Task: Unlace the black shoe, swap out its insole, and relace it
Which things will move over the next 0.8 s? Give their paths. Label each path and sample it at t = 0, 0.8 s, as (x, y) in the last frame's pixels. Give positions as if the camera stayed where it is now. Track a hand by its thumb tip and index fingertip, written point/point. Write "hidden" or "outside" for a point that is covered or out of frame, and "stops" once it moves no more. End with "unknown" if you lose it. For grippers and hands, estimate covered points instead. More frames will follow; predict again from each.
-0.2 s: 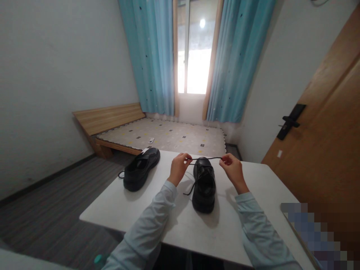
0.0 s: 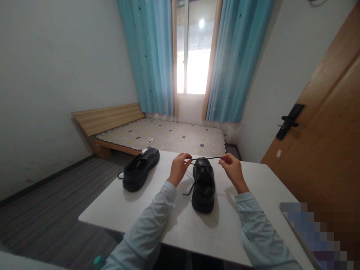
right hand: (219, 160)/(222, 160) (216, 159)/(214, 161)

